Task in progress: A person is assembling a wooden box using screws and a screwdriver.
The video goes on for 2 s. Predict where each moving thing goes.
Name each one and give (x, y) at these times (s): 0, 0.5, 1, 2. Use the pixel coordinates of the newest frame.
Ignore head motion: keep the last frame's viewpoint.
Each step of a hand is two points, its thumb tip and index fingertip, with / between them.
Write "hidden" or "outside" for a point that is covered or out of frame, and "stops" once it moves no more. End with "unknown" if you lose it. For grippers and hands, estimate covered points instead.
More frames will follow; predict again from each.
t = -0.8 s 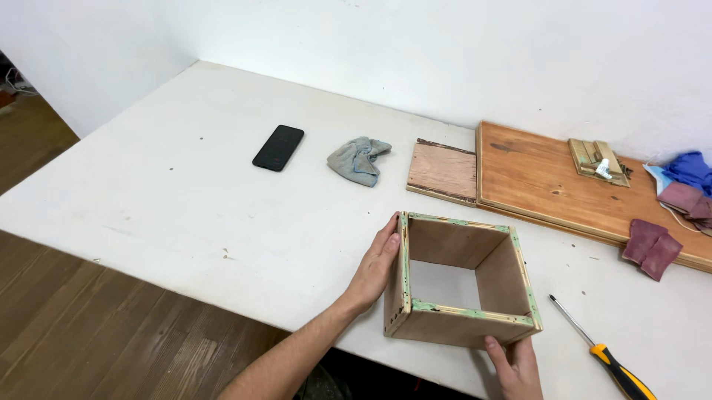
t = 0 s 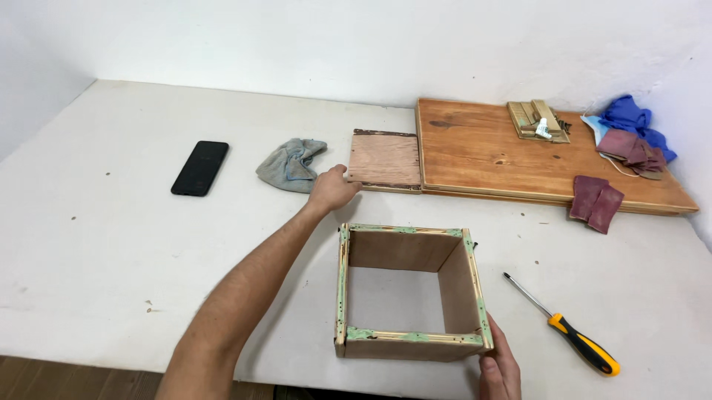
square plywood panel: (385, 160) (387, 159) (385, 122) (421, 256)
left hand: (359, 184)/(344, 172) (360, 166)/(355, 167) (369, 137)/(366, 137) (357, 287)/(389, 281)
right hand: (487, 356)/(484, 311) (494, 357)/(487, 314) (508, 352)/(500, 318) (496, 241)/(473, 220)

